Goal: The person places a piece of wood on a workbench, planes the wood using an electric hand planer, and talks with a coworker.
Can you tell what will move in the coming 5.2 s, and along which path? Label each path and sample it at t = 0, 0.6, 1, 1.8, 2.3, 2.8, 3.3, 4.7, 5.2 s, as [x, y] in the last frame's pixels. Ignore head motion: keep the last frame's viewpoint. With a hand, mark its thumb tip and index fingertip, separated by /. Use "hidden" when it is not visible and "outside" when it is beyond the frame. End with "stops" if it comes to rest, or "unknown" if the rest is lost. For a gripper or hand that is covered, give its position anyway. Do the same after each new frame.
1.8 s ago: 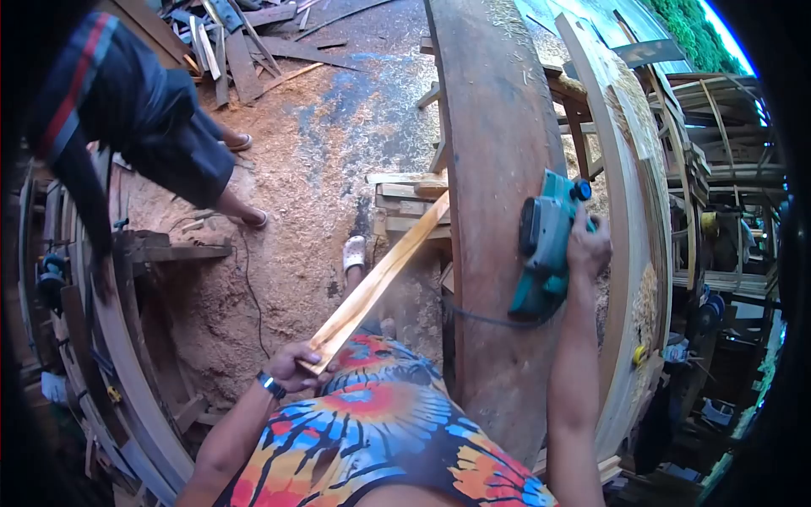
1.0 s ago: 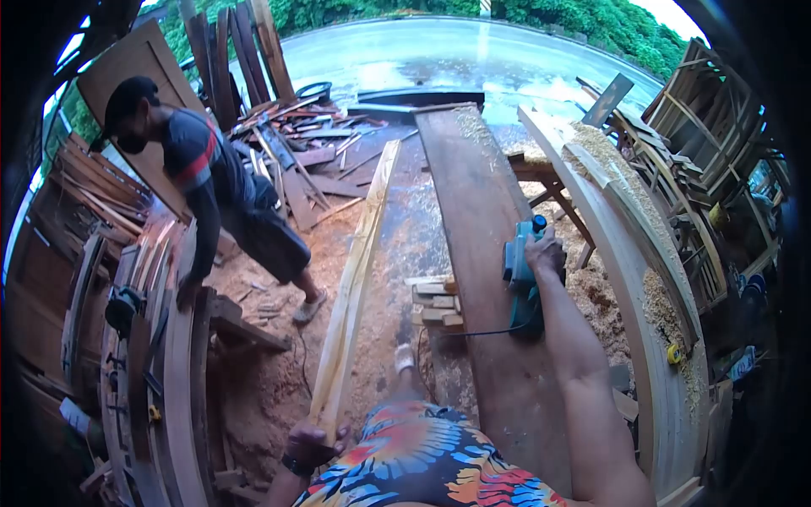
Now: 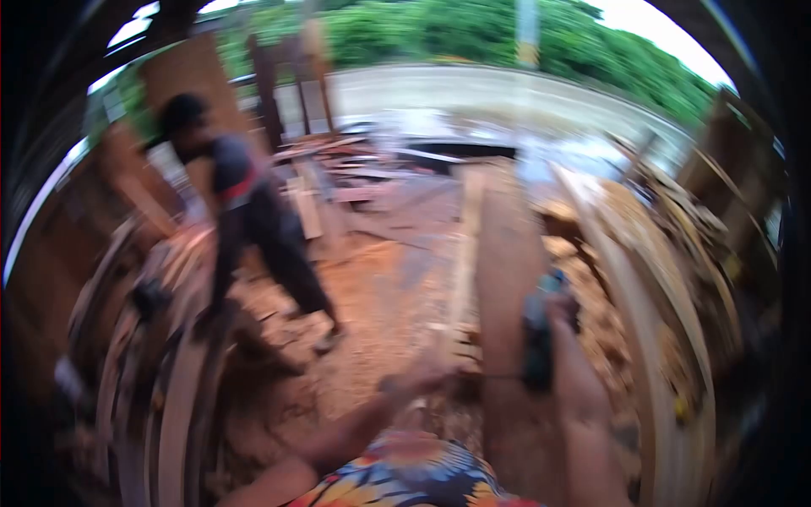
long pale wooden strip: [465, 260] [474, 248] [490, 250] [493, 263] [493, 263] [490, 258] [469, 278] [465, 282] [473, 269]
left hand: [471, 367]/[473, 349] [475, 350]/[460, 329] [512, 350]/[494, 341] [87, 237]/[86, 241] [444, 356]/[436, 343] [500, 357]/[480, 332] [460, 370]/[445, 353] [465, 376]/[454, 368] [467, 332]/[475, 347]
right hand: [557, 293]/[563, 293] [556, 290]/[572, 281] [557, 292]/[575, 280] [555, 288]/[567, 280] [556, 300]/[571, 288] stops

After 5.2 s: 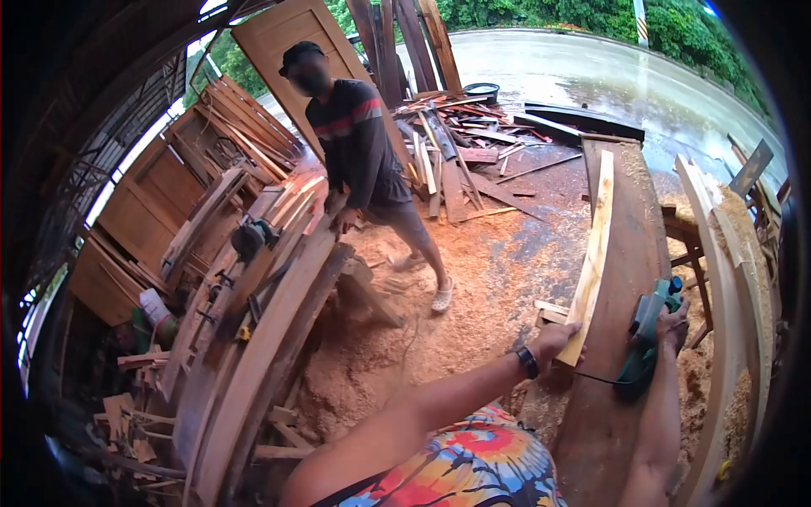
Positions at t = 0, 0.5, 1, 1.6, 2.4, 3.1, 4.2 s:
long pale wooden strip: [596, 253] [609, 213] [625, 185] [628, 171] [625, 185] [611, 226] [622, 174]
left hand: [578, 322]/[582, 339] [610, 256]/[613, 267] [624, 232]/[640, 242] [650, 206]/[664, 211] [635, 222]/[645, 234] [619, 286]/[621, 295] [637, 199]/[651, 212]

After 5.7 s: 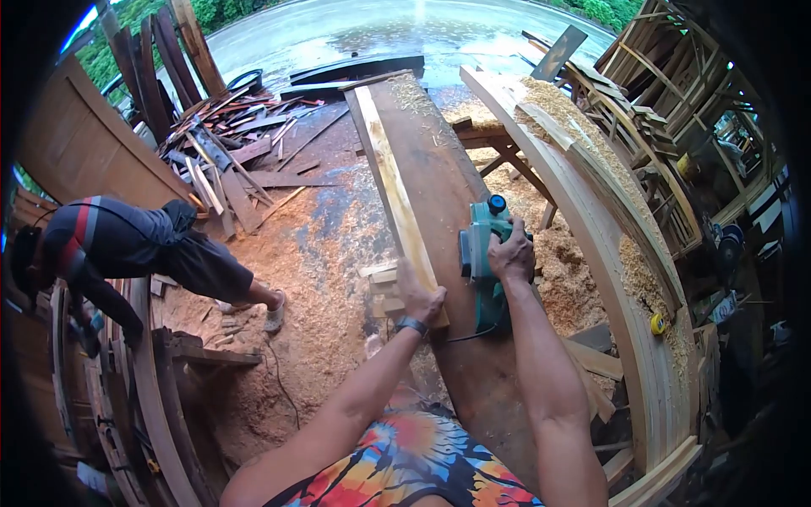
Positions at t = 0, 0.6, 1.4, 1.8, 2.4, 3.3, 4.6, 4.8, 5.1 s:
long pale wooden strip: [397, 200] [402, 191] [397, 179] stops
teal electric hand planer: [487, 260] [487, 264] [486, 265] [482, 249] [486, 246] [482, 236] [512, 234] [509, 247] [500, 253]
left hand: [439, 288]/[402, 260] [437, 303]/[410, 261] [415, 366]/[405, 340] [408, 375]/[410, 375] [365, 307]/[359, 306] [365, 335]/[361, 335] [307, 452]/[308, 449] [302, 447]/[304, 444] [286, 429]/[292, 415]
right hand: [497, 237]/[512, 221] [496, 232]/[512, 222] [494, 236]/[516, 236] [495, 248]/[499, 244] [499, 253]/[503, 255] [453, 227]/[456, 226] [520, 233]/[531, 228] [514, 235]/[531, 229] [511, 247]/[531, 237]

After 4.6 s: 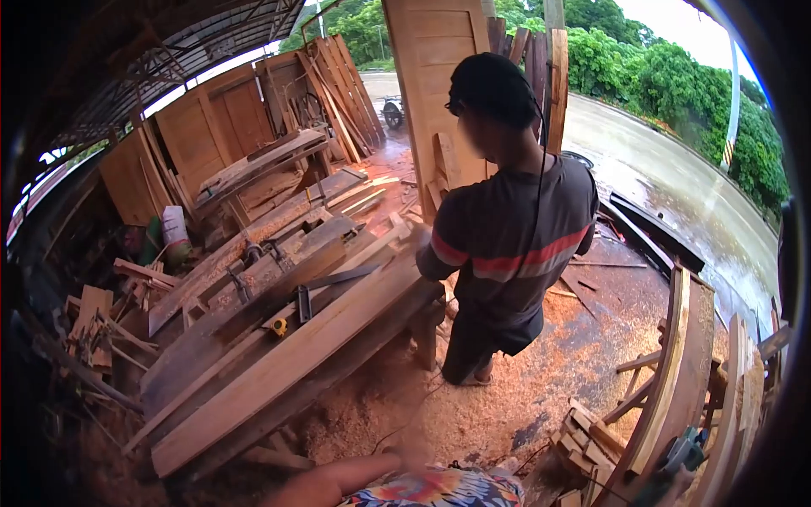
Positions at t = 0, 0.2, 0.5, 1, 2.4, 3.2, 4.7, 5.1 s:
long pale wooden strip: [669, 370] [669, 370] [669, 370] [669, 370] [669, 370] [672, 348] [672, 344] [673, 334]
teal electric hand planer: [678, 463] [671, 469] [671, 468] [676, 459] [688, 427] [695, 304] [694, 272] [692, 261]
left hand: [422, 472]/[421, 469] [425, 466]/[423, 464] [457, 452]/[463, 445] [556, 444]/[551, 442] [635, 413]/[618, 409] [660, 370]/[649, 359] [675, 361]/[662, 355] [677, 358]/[663, 354]
right hand: [683, 465]/[688, 468] [681, 464]/[689, 468] [681, 468]/[690, 471] [682, 461]/[683, 462] [710, 419]/[701, 423] [707, 300]/[698, 312] [702, 265]/[696, 279] [700, 246]/[693, 261]

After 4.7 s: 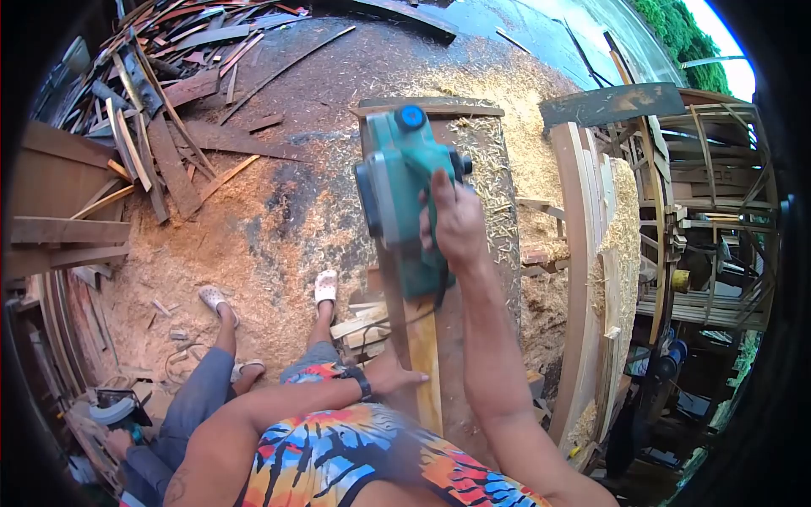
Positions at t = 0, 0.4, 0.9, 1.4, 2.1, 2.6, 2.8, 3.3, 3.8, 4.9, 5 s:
long pale wooden strip: [418, 298] [414, 271] [416, 278] [415, 267] [419, 281] [420, 309] [418, 299] [417, 288] [418, 280] [427, 389] [427, 389]
teal electric hand planer: [409, 200] [397, 134] [419, 235] [393, 118] [444, 319] [427, 339] [424, 314] [402, 186] [400, 148] [492, 464] [491, 464]
left hand: [426, 377]/[403, 329] [428, 377]/[406, 327] [424, 379]/[404, 343] [426, 378]/[411, 327] [410, 438]/[403, 399] [425, 428]/[411, 377] [426, 399]/[408, 349] [429, 376]/[419, 335] [428, 375]/[413, 334] [389, 437]/[393, 433] [374, 425]/[375, 419]
right hand: [440, 170]/[426, 204] [420, 77]/[407, 120] [449, 235]/[432, 256] [388, 78]/[398, 92] [462, 364]/[450, 344] [450, 388]/[441, 375] [449, 351]/[439, 346] [419, 153]/[418, 186] [399, 125]/[408, 135] [504, 489]/[507, 479] [502, 489]/[505, 479]

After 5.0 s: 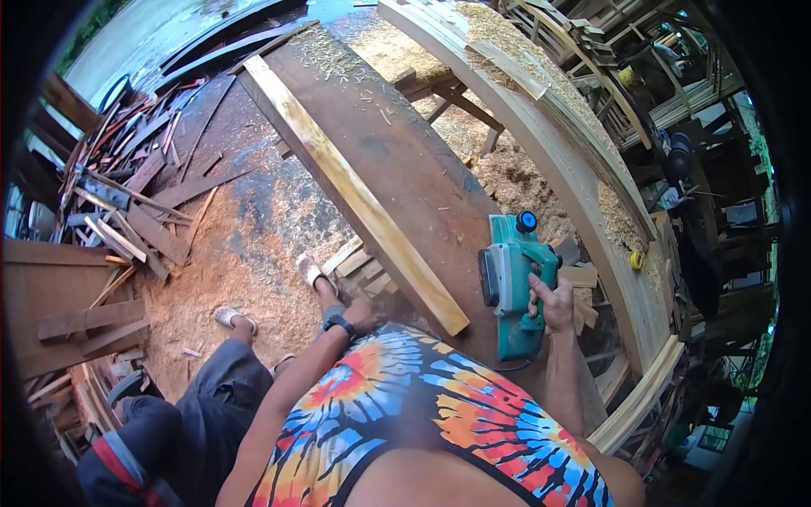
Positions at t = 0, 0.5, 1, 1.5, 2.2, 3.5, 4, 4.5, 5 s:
teal electric hand planer: [517, 281] [529, 291] [497, 319] [490, 308] [496, 302] [519, 301] stops
left hand: [379, 318]/[380, 315] [356, 324]/[352, 323] [354, 316]/[349, 320] [349, 312]/[343, 314] [344, 313]/[342, 316] [341, 347]/[338, 342] [344, 410]/[337, 381] [354, 427]/[339, 381] [350, 415]/[335, 375]
right hand: [531, 277]/[532, 270] [526, 287]/[531, 275] [508, 259]/[513, 246] [499, 247]/[505, 238] [509, 244]/[512, 239] [493, 176]/[499, 159] [495, 157]/[492, 138] [497, 171]/[495, 145] [496, 173]/[493, 149]

